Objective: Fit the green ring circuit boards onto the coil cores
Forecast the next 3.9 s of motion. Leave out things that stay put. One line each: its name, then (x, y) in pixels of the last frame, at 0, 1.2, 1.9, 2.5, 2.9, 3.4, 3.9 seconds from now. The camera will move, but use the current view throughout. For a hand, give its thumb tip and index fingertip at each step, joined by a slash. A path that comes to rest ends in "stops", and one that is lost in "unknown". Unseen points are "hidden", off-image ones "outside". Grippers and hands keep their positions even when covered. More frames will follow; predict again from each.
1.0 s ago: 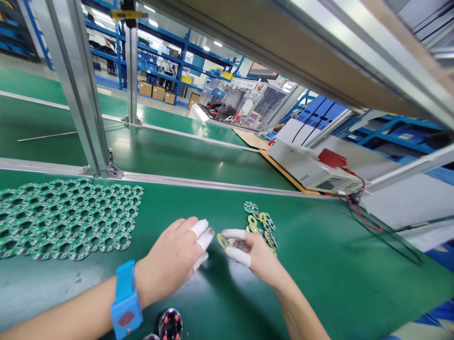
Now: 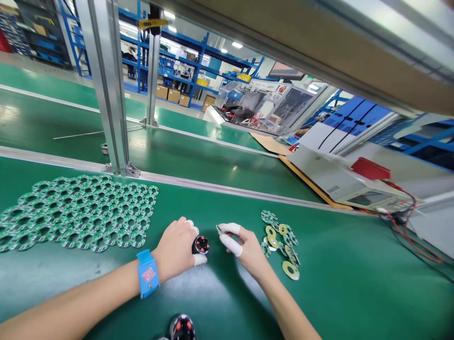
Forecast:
black coil core: (201, 246) (199, 244) (199, 245) (202, 245) (210, 246) (209, 243) (206, 245)
green ring circuit board: (220, 230) (205, 241) (208, 242) (207, 241) (211, 244) (211, 240) (208, 243)
left hand: (204, 259)/(195, 243) (201, 255)/(194, 244) (202, 256)/(196, 245) (204, 257)/(195, 244) (196, 248)/(205, 247) (198, 254)/(205, 256) (211, 259)/(210, 237)
right hand: (221, 235)/(217, 231) (204, 247)/(200, 233) (207, 249)/(206, 251) (207, 253)/(203, 233) (211, 251)/(204, 236) (220, 254)/(212, 245) (229, 280)/(224, 282)

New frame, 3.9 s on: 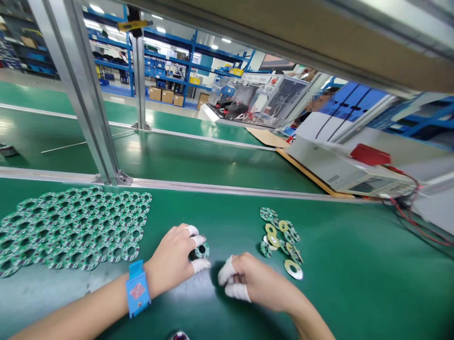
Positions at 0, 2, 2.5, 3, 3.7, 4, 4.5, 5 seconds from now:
black coil core: (200, 252) hidden hidden (173, 168) (159, 170) stops
green ring circuit board: (202, 250) hidden hidden (172, 165) (159, 166) stops
black coil core: (179, 336) hidden hidden hidden (180, 322) (206, 290) (195, 257) (193, 255)
right hand: (227, 288)/(222, 290) (16, 188)/outside unknown

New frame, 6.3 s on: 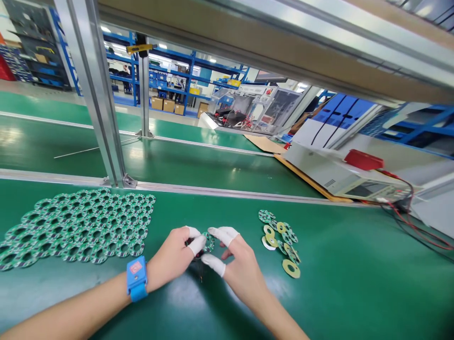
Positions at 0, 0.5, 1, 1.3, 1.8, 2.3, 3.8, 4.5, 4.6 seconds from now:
black coil core: (198, 251) (195, 249) (193, 249) (193, 249) (193, 250) (193, 251) (165, 169) (150, 172) (150, 172)
green ring circuit board: (208, 242) (207, 238) (197, 245) (196, 244) (196, 245) (198, 246) (165, 166) (150, 169) (150, 169)
left hand: (204, 238)/(200, 254) (200, 266)/(191, 248) (200, 261)/(189, 248) (200, 262)/(189, 249) (201, 262)/(190, 249) (203, 262)/(190, 252) (178, 171)/(175, 169) (205, 263)/(211, 244) (204, 261)/(210, 248)
right hand: (207, 253)/(208, 231) (207, 247)/(205, 239) (201, 254)/(197, 239) (200, 252)/(198, 239) (200, 254)/(199, 241) (201, 254)/(193, 244) unknown

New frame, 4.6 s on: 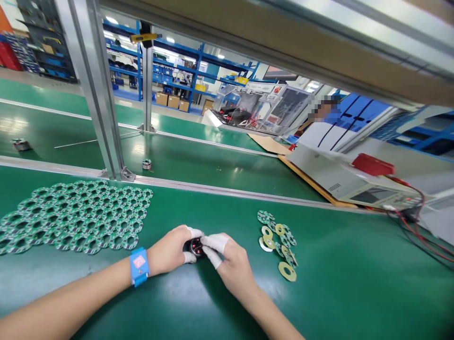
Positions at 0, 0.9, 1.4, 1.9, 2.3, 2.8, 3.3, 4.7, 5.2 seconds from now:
green ring circuit board: hidden (267, 234) (270, 232) (209, 243) (210, 235) (204, 236) (229, 227) (201, 244) (200, 243)
left hand: (198, 258)/(205, 245) (194, 257)/(205, 246) (187, 255)/(207, 240) (201, 230)/(199, 243) (205, 242)/(197, 251) (198, 234)/(197, 244) (206, 265)/(194, 241) (200, 257)/(191, 246) (198, 259)/(197, 241)
right hand: (208, 248)/(199, 242) (265, 242)/(262, 241) (262, 234)/(262, 229) (216, 247)/(207, 231) (211, 240)/(212, 227) (197, 249)/(201, 235) (223, 235)/(224, 224) (201, 251)/(195, 243) (203, 256)/(197, 233)

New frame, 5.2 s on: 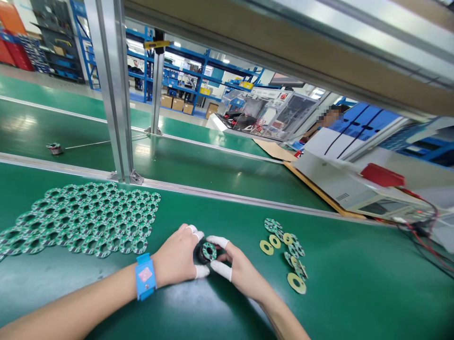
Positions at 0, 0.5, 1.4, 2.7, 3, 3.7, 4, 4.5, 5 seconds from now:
black coil core: (204, 253) (221, 254) (228, 251) (221, 252) (221, 254) (184, 195) (173, 176) stops
green ring circuit board: (209, 250) (225, 252) (231, 248) (224, 251) (226, 253) (186, 191) (173, 173) stops
black coil core: hidden hidden hidden hidden hidden (211, 262) (209, 258) (206, 255) (206, 252)
left hand: (207, 267)/(205, 248) (203, 265)/(207, 251) (202, 268)/(208, 254) (205, 277)/(212, 244) (212, 274)/(209, 254) unknown
right hand: (212, 264)/(206, 241) (211, 266)/(205, 246) (208, 263)/(207, 250) outside outside (210, 278)/(208, 259) (211, 270)/(211, 249) (211, 290)/(207, 296) (263, 244)/(262, 244)

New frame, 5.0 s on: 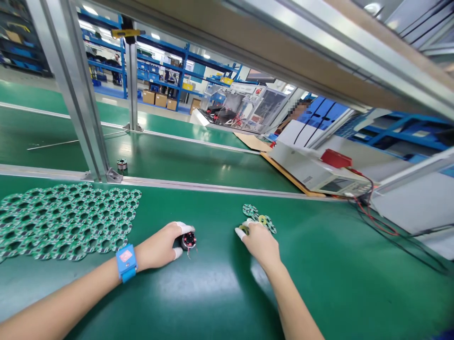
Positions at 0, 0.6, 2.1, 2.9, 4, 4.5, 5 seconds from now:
green ring circuit board: (244, 230) (199, 236) (191, 240) stops
left hand: (180, 248)/(196, 234) (195, 235)/(190, 249) (192, 253)/(183, 243) (193, 251)/(183, 245) (189, 247)/(182, 245) stops
right hand: (241, 227)/(240, 227) (196, 247)/(200, 227) (192, 245)/(191, 232) (190, 246)/(190, 232) (188, 247)/(190, 234) (187, 246)/(190, 235) (191, 252)/(188, 241)

